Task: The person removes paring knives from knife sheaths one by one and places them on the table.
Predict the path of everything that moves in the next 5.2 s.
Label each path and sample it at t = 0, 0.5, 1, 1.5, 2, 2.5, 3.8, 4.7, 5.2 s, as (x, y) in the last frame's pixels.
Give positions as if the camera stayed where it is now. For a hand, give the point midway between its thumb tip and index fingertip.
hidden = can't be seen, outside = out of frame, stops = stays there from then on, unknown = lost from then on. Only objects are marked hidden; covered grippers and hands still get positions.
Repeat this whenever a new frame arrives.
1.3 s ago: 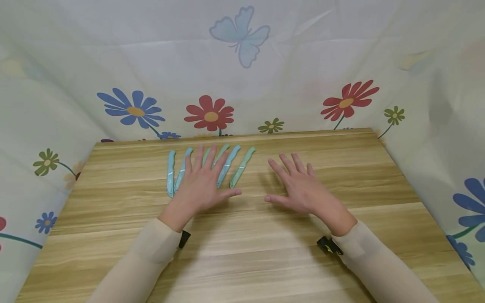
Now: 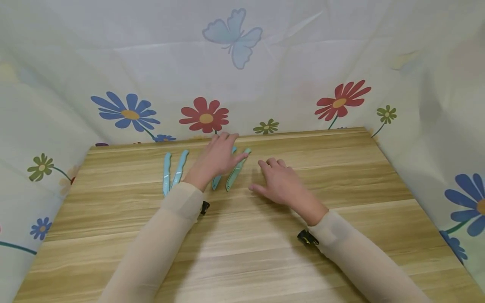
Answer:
green paring knife with white blade: (242, 162) (242, 162) (246, 159) (245, 161) (243, 167) (245, 170) (252, 170) (254, 164) (253, 158)
green knife sheath: (232, 179) (232, 179) (232, 180) (233, 180) (241, 182) (246, 179) (257, 177) (263, 172) (263, 166)
left hand: (238, 145) (241, 144) (243, 150) (240, 152) (237, 153) (237, 154) (240, 158) (245, 154) (243, 149)
right hand: (250, 174) (249, 173) (248, 174) (245, 176) (245, 176) (245, 178) (255, 180) (260, 172) (259, 167)

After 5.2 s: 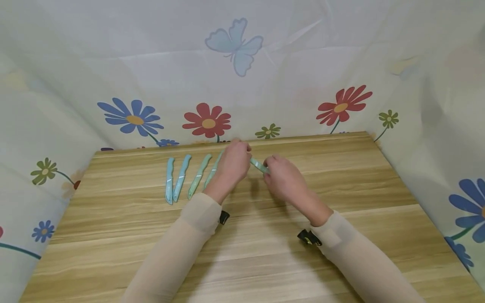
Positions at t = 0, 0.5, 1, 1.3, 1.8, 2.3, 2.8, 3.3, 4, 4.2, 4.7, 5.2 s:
green paring knife with white blade: (255, 162) (252, 162) (249, 163) (248, 165) (247, 167) (247, 168) (247, 167) (248, 168) (247, 170) stops
left hand: (245, 153) (241, 155) (238, 160) (237, 163) (234, 166) (233, 167) (233, 166) (234, 168) (233, 170) (233, 171) stops

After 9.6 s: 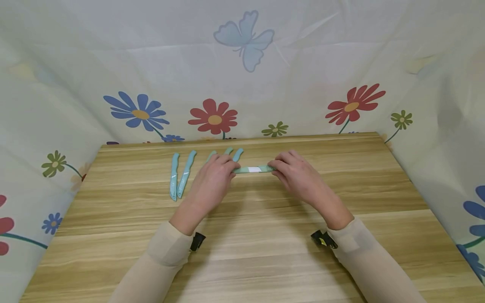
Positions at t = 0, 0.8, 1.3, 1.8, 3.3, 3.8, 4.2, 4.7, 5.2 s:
green paring knife with white blade: (246, 170) (245, 170) (245, 170) (244, 170) (240, 169) (238, 165) (243, 160) (257, 154) (270, 151)
green knife sheath: (269, 168) (270, 168) (270, 169) (271, 168) (276, 165) (284, 161) (292, 156) (302, 152) (307, 150)
left hand: (233, 171) (232, 170) (232, 171) (232, 171) (228, 169) (225, 167) (229, 163) (244, 159) (257, 156)
right hand: (265, 170) (266, 169) (266, 169) (267, 169) (272, 167) (278, 161) (287, 158) (296, 154) (301, 151)

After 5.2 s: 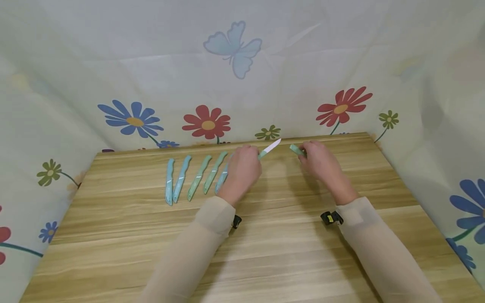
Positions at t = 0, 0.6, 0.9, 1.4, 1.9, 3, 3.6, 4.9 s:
green paring knife with white blade: (263, 153) (276, 150) (279, 152) (278, 151) (279, 150) (281, 154) (281, 154) (278, 150)
green knife sheath: (299, 151) (298, 151) (296, 153) (290, 154) stops
left hand: (251, 159) (264, 160) (270, 161) (270, 160) (272, 159) (271, 162) (274, 163) (275, 162)
right hand: (293, 153) (292, 154) (291, 157) (286, 158) stops

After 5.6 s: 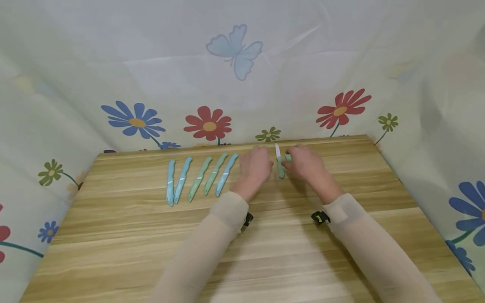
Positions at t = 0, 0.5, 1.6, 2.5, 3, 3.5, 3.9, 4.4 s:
blue sheathed paring knife: (227, 174) (227, 174) (227, 174) hidden hidden (229, 184) (238, 180) (239, 180)
left hand: (265, 160) (249, 157) (231, 153) (229, 155) (230, 155) stops
right hand: (279, 158) (272, 162) (250, 177) (247, 183) (247, 183) (247, 183) (243, 184) (238, 190)

